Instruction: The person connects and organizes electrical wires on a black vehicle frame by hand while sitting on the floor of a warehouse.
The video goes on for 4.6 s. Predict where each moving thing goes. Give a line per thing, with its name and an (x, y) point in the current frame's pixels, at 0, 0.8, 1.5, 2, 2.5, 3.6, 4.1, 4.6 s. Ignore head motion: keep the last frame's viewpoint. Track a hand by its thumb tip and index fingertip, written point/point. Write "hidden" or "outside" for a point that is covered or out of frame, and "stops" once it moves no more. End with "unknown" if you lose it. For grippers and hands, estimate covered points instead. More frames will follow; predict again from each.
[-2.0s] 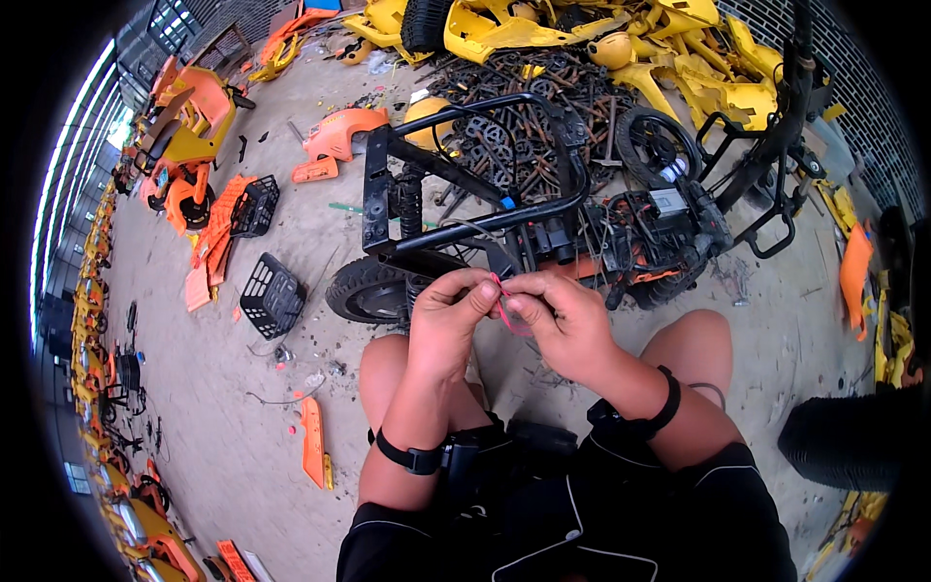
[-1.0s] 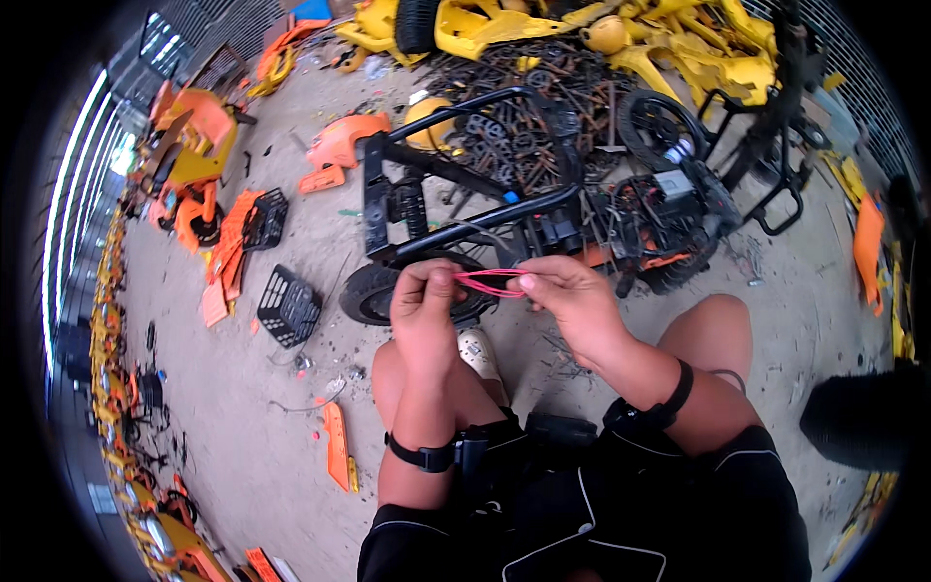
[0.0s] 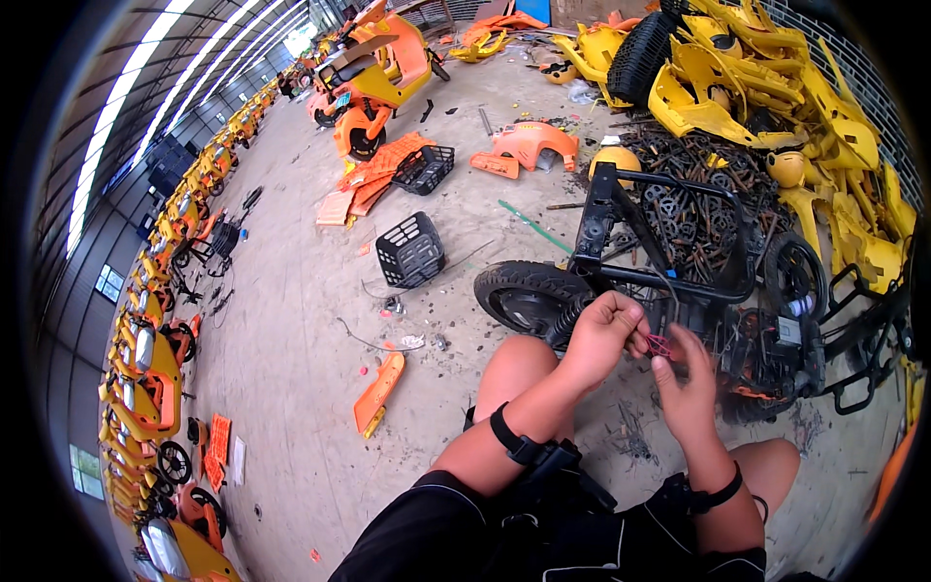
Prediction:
left hand: (635, 306)/(638, 316) (649, 321)/(653, 334) (641, 315)/(646, 330) (640, 309)/(644, 323) (643, 309)/(647, 321) (657, 323)/(655, 331) stops
right hand: (661, 361)/(679, 329) (663, 367)/(668, 366) (657, 367)/(661, 358) (665, 367)/(668, 367) stops

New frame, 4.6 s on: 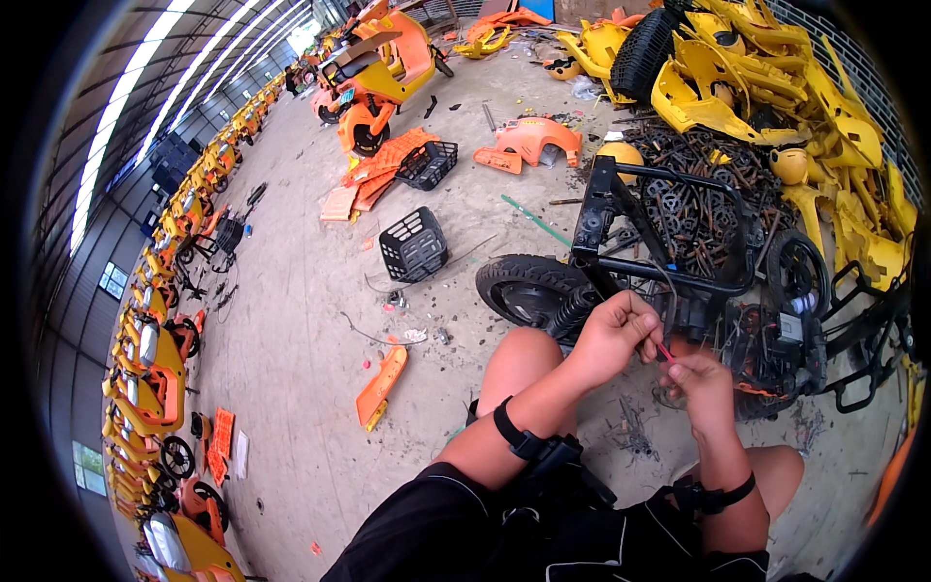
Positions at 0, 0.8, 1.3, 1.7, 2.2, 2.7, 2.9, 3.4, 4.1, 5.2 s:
short red electrical wire: (665, 352) (658, 347) (656, 352) (655, 354) (660, 354) (662, 353) (660, 349) (660, 348) (659, 342) (670, 325)
left hand: (651, 315)/(651, 322) (641, 301)/(642, 308) (645, 305)/(645, 315) (644, 305)/(645, 314) (645, 306)/(645, 316) (649, 309)/(650, 318) (649, 307)/(650, 314) (645, 302)/(648, 310) (646, 299)/(652, 298) (667, 328)/(682, 324)
right hand: (672, 367)/(668, 363) (669, 364)/(659, 358) (660, 371)/(649, 371) (661, 373)/(652, 375) (668, 370)/(662, 373) (660, 369)/(660, 355) (662, 368)/(661, 360) (665, 368)/(669, 364) (668, 372)/(669, 373) (676, 365)/(675, 362)

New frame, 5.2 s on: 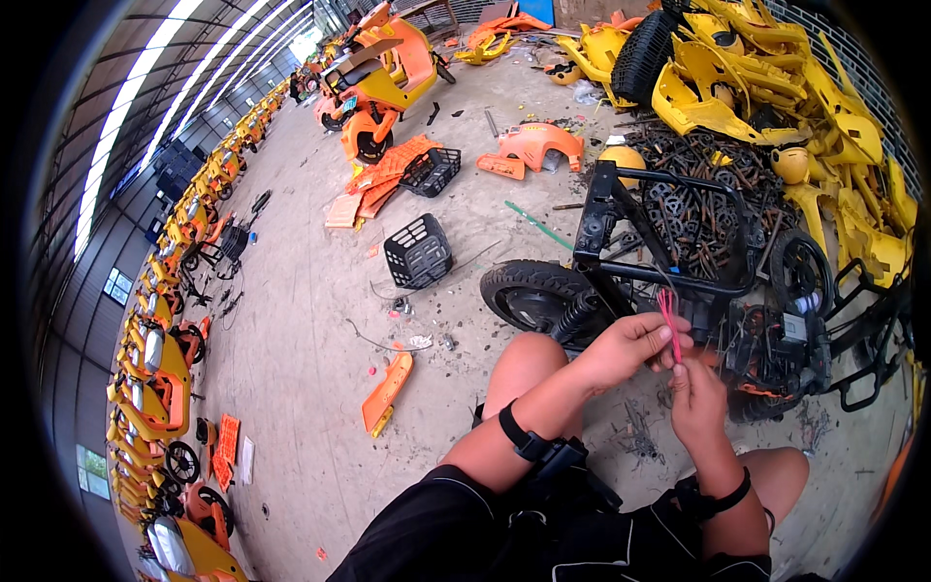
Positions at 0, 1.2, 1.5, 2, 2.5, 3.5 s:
short red electrical wire: (672, 327) (657, 346) stops
left hand: (669, 330)/(684, 326) (646, 310)/(659, 316) (647, 309)/(657, 315) (646, 310)/(655, 314) (651, 317)/(657, 321) (654, 317)/(661, 323)
right hand: (679, 368)/(678, 365) (665, 379)/(648, 399) (667, 376)/(650, 393) (669, 372)/(654, 381) (661, 370)/(657, 372) (655, 380)/(668, 381)

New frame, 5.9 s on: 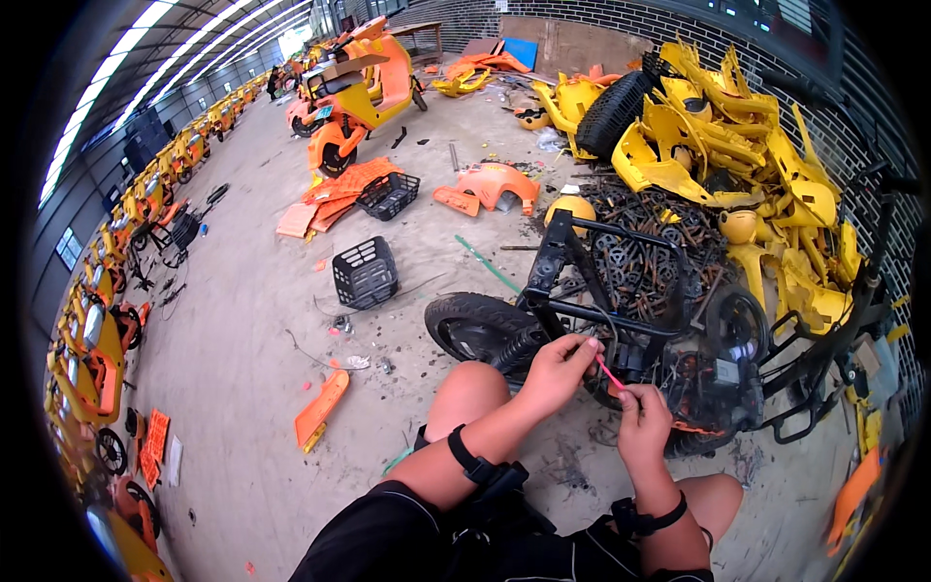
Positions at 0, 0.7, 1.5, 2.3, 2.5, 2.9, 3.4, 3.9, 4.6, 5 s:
short red electrical wire: (610, 374) (606, 369) (594, 385) (598, 373) (599, 370) (609, 371) stops
left hand: (594, 343)/(602, 352) (580, 342)/(593, 355) (587, 360)/(593, 365) (584, 358)/(587, 358) (586, 356)/(589, 356) (592, 360)/(593, 354) (592, 365)/(591, 364) (592, 367)/(590, 363) (593, 376)/(588, 373) (594, 378)/(587, 375)
right hand: (623, 394)/(627, 395) (633, 393)/(633, 385) (600, 398)/(593, 390) (614, 390)/(615, 384) (618, 388)/(621, 381) (624, 388)/(625, 381) (629, 389)/(630, 382) stops

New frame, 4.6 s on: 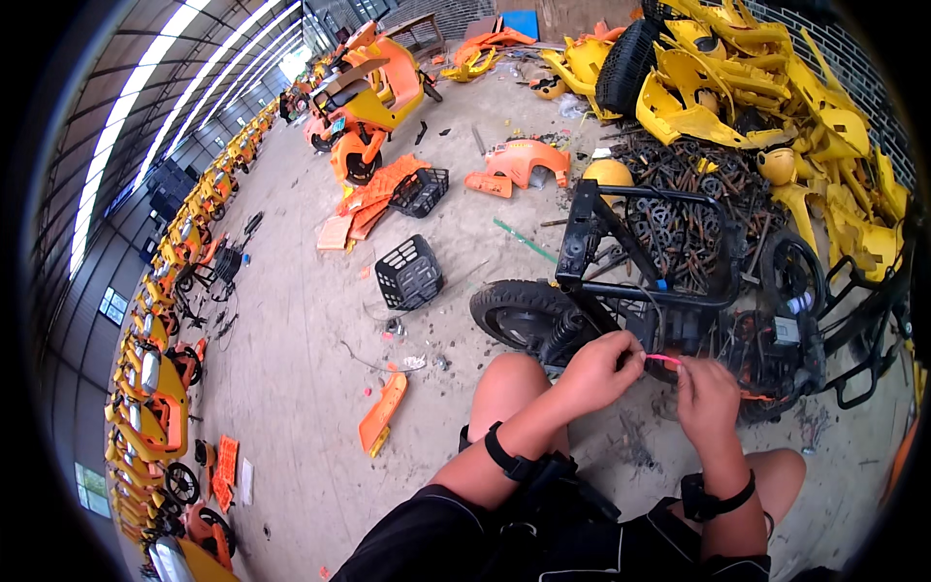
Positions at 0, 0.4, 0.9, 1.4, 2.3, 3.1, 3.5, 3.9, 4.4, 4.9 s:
short red electrical wire: (662, 358) (664, 357) (660, 357) (669, 360) (663, 364) (658, 380) stops
left hand: (641, 359)/(636, 355) (642, 361)/(635, 358) (639, 355)/(632, 358) (647, 363)/(638, 366) (638, 354)/(635, 364) (651, 385)/(654, 379) (652, 388)/(649, 382) stops
right hand: (684, 370)/(686, 361) (686, 367)/(688, 358) (683, 369)/(685, 359) (692, 367)/(693, 357) (692, 377)/(691, 361) (659, 397)/(661, 389) (663, 395)/(665, 390) stops

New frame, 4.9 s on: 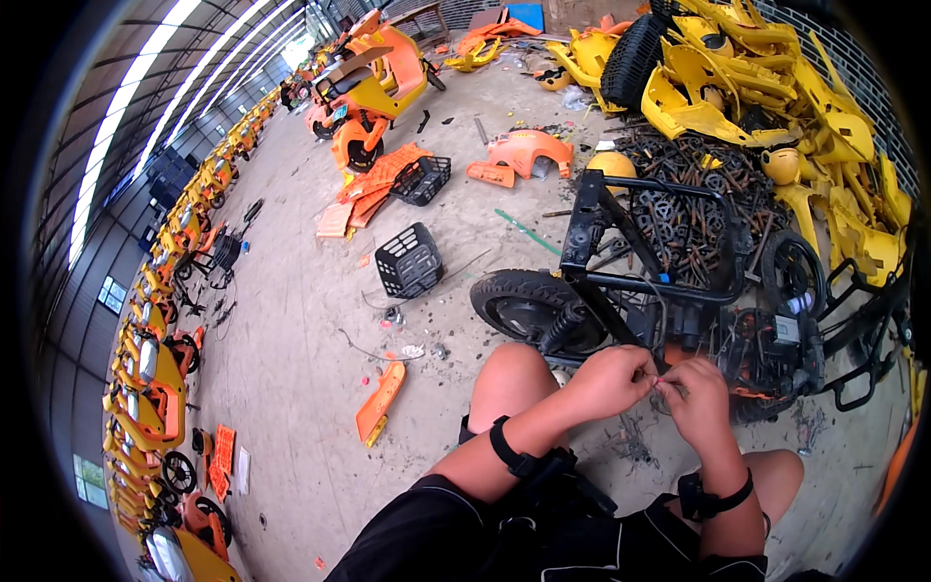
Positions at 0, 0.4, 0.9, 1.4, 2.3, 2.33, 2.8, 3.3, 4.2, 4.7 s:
left hand: (650, 381)/(647, 377) (652, 378)/(648, 373) (653, 378)/(651, 372) (653, 375)/(651, 369) (653, 374)/(646, 369) (652, 374)/(645, 369) (634, 375)/(627, 361) (633, 387)/(632, 370) (649, 396)/(647, 383) (648, 396)/(645, 383)
right hand: (662, 386)/(671, 383) (666, 383)/(674, 378) (668, 380)/(678, 377) (666, 380)/(676, 376) (659, 383)/(667, 372) (658, 384)/(666, 371) (643, 410)/(644, 406) unknown

